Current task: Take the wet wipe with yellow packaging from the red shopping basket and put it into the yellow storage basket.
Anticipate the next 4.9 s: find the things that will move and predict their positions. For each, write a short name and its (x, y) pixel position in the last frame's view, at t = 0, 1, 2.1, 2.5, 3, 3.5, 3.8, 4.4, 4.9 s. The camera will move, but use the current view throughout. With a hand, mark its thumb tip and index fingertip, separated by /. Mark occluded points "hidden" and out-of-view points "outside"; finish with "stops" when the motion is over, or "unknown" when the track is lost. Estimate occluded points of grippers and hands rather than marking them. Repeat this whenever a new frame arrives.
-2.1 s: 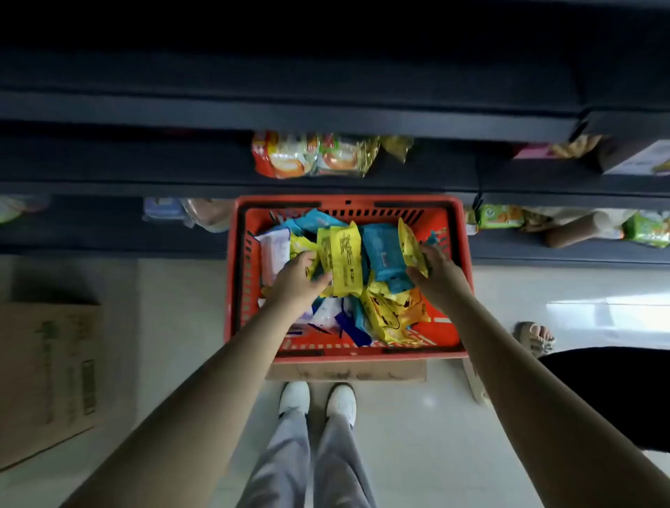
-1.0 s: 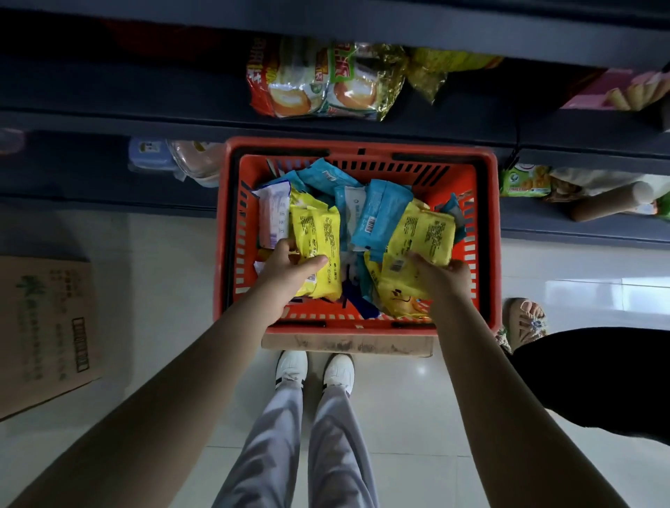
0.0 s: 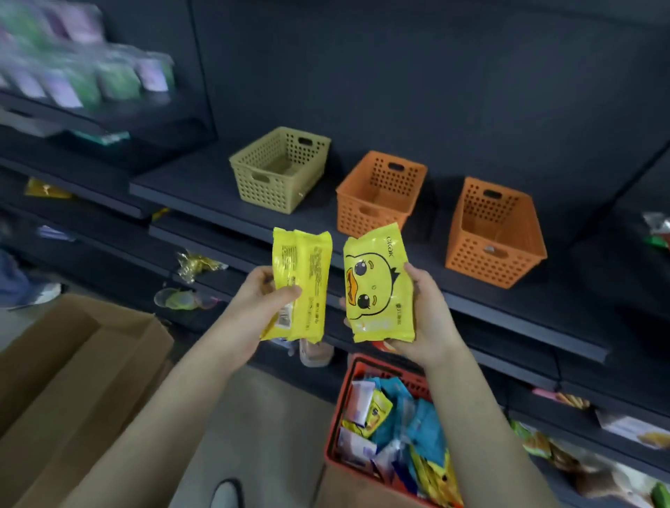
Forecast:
yellow duck wet wipe pack: (378, 284) (259, 150) (296, 140) (294, 161) (292, 170) stops
yellow duck wet wipe pack: (298, 285) (205, 105) (241, 108) (246, 117) (243, 118) (238, 93) (275, 84) (284, 120) (275, 117)
left hand: (299, 288)/(292, 274) (226, 116)/(221, 112) (251, 108)/(250, 108) (256, 116)/(258, 118) (252, 118)/(254, 121) (237, 83)/(252, 97) (265, 74)/(279, 97) (274, 101)/(277, 109) (260, 98)/(268, 115)
right hand: (394, 265)/(361, 267) (278, 144)/(276, 155) (310, 137)/(310, 134) (299, 157)/(321, 148) (290, 171)/(305, 164) (273, 115)/(276, 108) (281, 98)/(284, 98) (314, 120)/(307, 128) (313, 118)/(305, 138)

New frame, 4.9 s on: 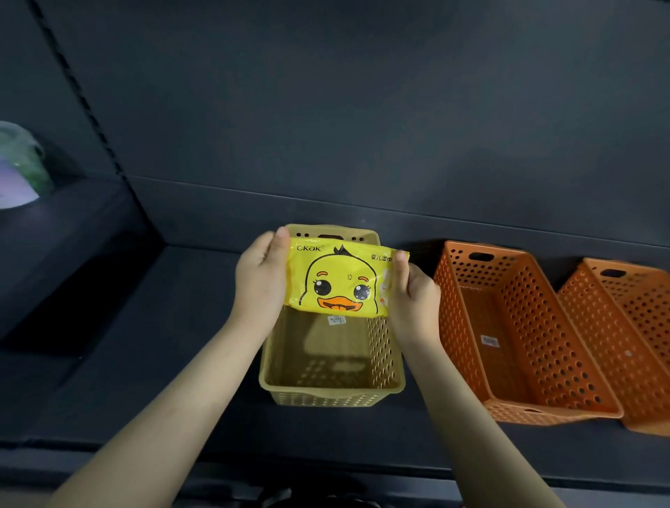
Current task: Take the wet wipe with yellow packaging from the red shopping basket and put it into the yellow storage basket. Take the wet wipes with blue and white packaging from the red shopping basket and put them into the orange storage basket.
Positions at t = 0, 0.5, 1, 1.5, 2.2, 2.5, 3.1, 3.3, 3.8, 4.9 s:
yellow duck wet wipe pack: (338, 278) (336, 280) (321, 321) (317, 330) stops
left hand: (281, 225)/(298, 250) (282, 238)/(283, 268) (288, 256)/(278, 239) (286, 259)/(276, 238) (297, 263)/(284, 240) (298, 261)/(294, 240) outside outside outside outside
right hand: (400, 251)/(390, 290) (372, 256)/(362, 270) (328, 315)/(347, 282) (329, 331)/(326, 295) (323, 323)/(329, 287) (394, 279)/(408, 244) outside outside outside outside

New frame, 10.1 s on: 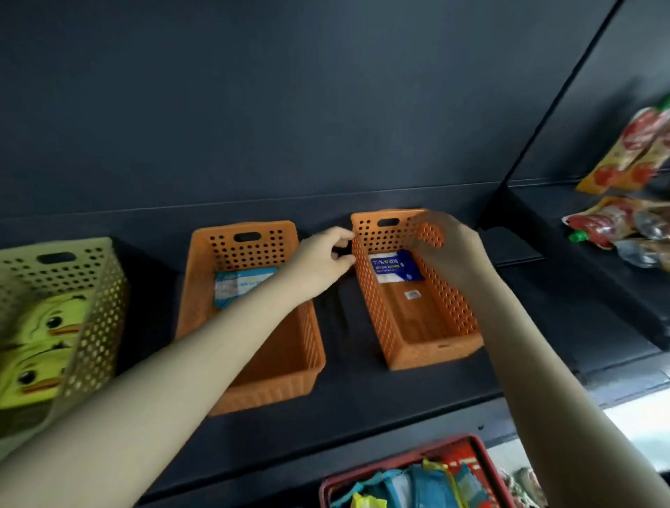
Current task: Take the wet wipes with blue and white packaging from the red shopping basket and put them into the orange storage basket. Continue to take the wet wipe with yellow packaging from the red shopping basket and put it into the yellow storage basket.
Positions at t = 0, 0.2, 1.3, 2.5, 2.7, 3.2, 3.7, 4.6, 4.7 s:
yellow duck wet wipe pack: (367, 502) (367, 502) outside outside outside (228, 450) (152, 352) (158, 298) (157, 298)
light blue and white wet wipe pack: (432, 488) (432, 488) (434, 505) outside outside (367, 462) (237, 352) (247, 318) (244, 319)
left hand: (353, 257)/(353, 234) (331, 328)/(343, 306) outside/(353, 506) outside outside (175, 501)/(176, 476) (71, 362)/(79, 348) (102, 260)/(106, 270) (100, 260)/(105, 270)
right hand: (410, 239)/(418, 217) (431, 336)/(448, 298) outside outside outside (359, 455)/(361, 405) (251, 343)/(267, 314) (257, 310)/(260, 294) (258, 308)/(262, 289)

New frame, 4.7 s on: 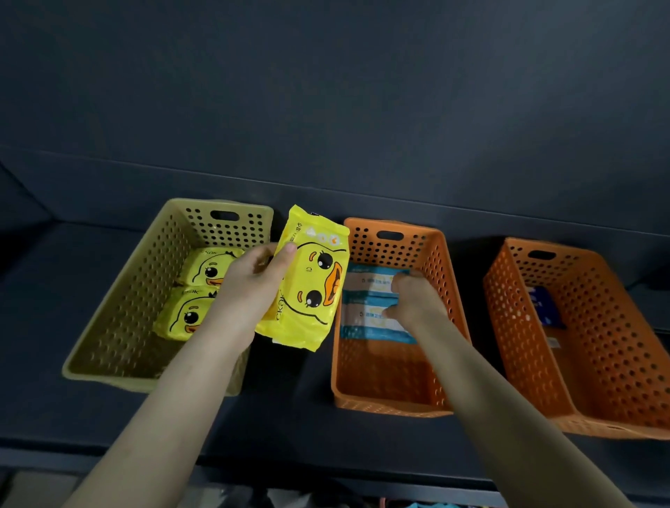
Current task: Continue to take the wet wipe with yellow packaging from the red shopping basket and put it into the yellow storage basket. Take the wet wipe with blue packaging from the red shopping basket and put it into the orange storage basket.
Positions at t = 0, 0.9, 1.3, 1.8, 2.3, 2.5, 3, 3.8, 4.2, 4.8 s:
yellow duck wet wipe pack: (307, 278) (169, 260) (144, 284) (175, 353) (174, 356) (181, 357) (171, 354) hidden hidden hidden
left hand: (291, 238)/(291, 247) (138, 210)/(157, 230) (134, 217)/(157, 236) (172, 247)/(179, 218) (177, 251)/(181, 222) (178, 252)/(182, 223) (177, 251)/(182, 225) (196, 340)/(212, 302) outside outside
right hand: (386, 310)/(392, 292) (245, 230)/(229, 238) (193, 264)/(197, 242) (203, 338)/(204, 314) (191, 343)/(180, 323) (194, 343)/(186, 323) (185, 348)/(188, 321) (351, 472)/(375, 403) outside outside

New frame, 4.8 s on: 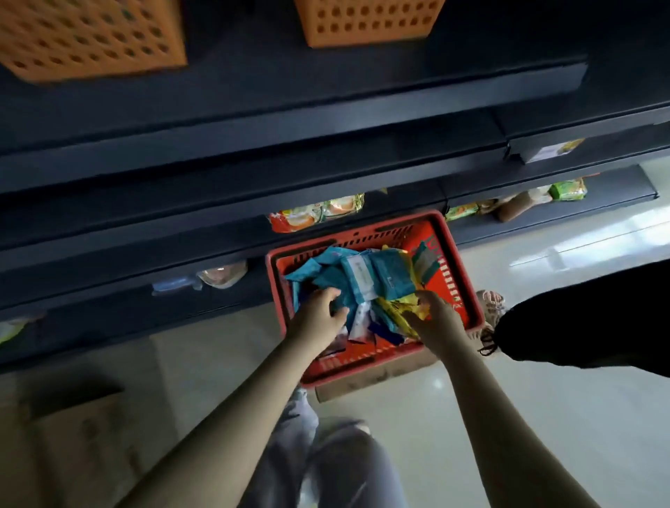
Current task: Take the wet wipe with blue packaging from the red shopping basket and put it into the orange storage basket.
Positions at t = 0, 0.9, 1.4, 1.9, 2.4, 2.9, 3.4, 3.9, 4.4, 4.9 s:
light blue and white wet wipe pack: (394, 272) (419, 267) (589, 164) outside outside outside outside (91, 9) (86, 14) outside
light blue and white wet wipe pack: (360, 277) (367, 279) (333, 273) hidden outside outside outside outside outside outside
left hand: (347, 306)/(340, 289) (364, 280)/(357, 270) (305, 263)/(298, 243) unknown
right hand: (402, 313)/(416, 293) (418, 275)/(419, 257) (653, 90)/(475, 130) outside outside outside outside outside outside outside

